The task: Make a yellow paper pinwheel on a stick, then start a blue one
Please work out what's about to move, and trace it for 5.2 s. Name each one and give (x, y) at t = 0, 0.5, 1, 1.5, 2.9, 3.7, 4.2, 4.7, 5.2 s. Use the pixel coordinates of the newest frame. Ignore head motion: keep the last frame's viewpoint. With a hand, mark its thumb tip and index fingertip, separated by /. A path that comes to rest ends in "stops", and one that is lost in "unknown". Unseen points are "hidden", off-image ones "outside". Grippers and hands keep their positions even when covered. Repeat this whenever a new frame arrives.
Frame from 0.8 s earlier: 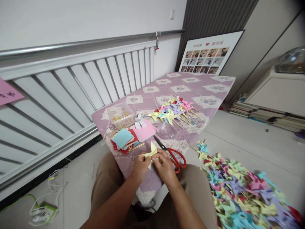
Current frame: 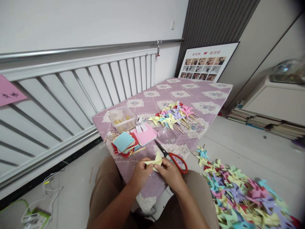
yellow paper pinwheel: (157, 162) (154, 169) (151, 174) (150, 172) (136, 160) (133, 163) stops
left hand: (153, 165)/(153, 164) (146, 173)/(148, 171) (142, 180)/(144, 178) (144, 178)/(145, 178) (137, 158)/(137, 156) (133, 161)/(133, 157) stops
right hand: (155, 165)/(154, 165) (149, 171)/(148, 172) (146, 177)/(146, 176) (146, 175)/(145, 175) (153, 165)/(152, 163) (146, 152)/(144, 153) (143, 148)/(142, 147) (143, 150)/(142, 150) (144, 155)/(144, 157)

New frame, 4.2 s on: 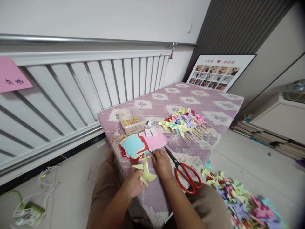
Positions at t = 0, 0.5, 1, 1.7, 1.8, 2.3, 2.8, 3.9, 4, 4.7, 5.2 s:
yellow paper pinwheel: (145, 172) (146, 173) (146, 173) (147, 173) (147, 173) (147, 173) (155, 183) (158, 182) (156, 182) stops
wooden stick: (147, 157) (147, 159) (153, 163) (169, 170) (168, 170) (171, 175) (175, 179) (179, 176) (174, 179) (165, 184) (163, 186)
right hand: (153, 155)/(152, 154) (154, 157)/(152, 157) (156, 164)/(155, 167) (174, 173)/(173, 171) (176, 173)/(174, 171) (182, 174)/(179, 170) (184, 174)/(181, 167) (178, 175)/(175, 178) (173, 179)/(171, 184) (165, 186)/(166, 193) (163, 188)/(164, 196)

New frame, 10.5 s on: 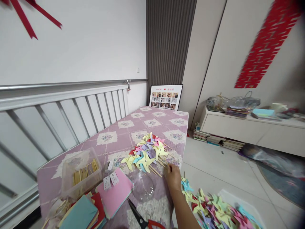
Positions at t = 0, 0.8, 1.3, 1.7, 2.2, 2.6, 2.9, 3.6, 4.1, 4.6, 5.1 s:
yellow paper pinwheel: (160, 151) (158, 152) (154, 148) stops
wooden stick: (165, 162) (164, 160) (162, 156) stops
blue paper square: (80, 214) (80, 214) (80, 214) (80, 214) (80, 214) (80, 214) (80, 214) (81, 208) (81, 209) (71, 218) outside
right hand: (168, 166)/(166, 166) (169, 161)/(167, 162) (168, 162)/(172, 160) (162, 183)/(166, 178) outside outside outside outside outside outside outside

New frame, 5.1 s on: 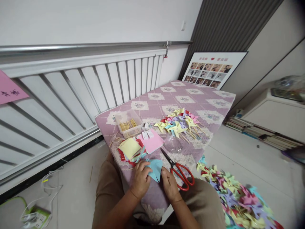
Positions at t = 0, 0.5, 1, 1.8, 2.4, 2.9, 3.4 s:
wooden stick: (141, 165) (141, 165) (141, 165) (141, 165) (141, 165) (138, 159) (139, 168)
blue paper square: (155, 169) (156, 168) (153, 167) (153, 167) (153, 167) (154, 167) (160, 164)
blue paper square: hidden (151, 159) (141, 151) (140, 153) (132, 147) stops
left hand: (146, 174)/(153, 173) (146, 175)/(152, 167) (137, 154)/(137, 146) (136, 147)/(138, 144) (125, 143)/(126, 141) (139, 161)/(137, 154) (146, 170)/(142, 166)
right hand: (161, 169)/(154, 168) (160, 168)/(157, 169) (160, 168)/(158, 169) (159, 168)/(157, 169) (159, 168)/(157, 169) (161, 168)/(158, 170) (166, 167)/(163, 165)

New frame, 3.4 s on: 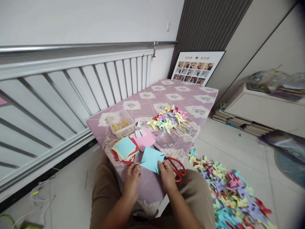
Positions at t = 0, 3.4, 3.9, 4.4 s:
blue paper square: (152, 160) (146, 159) stops
red-handled scissors: (173, 163) hidden (157, 189) (156, 190)
left hand: (139, 167)/(136, 163) (143, 160)/(142, 161) stops

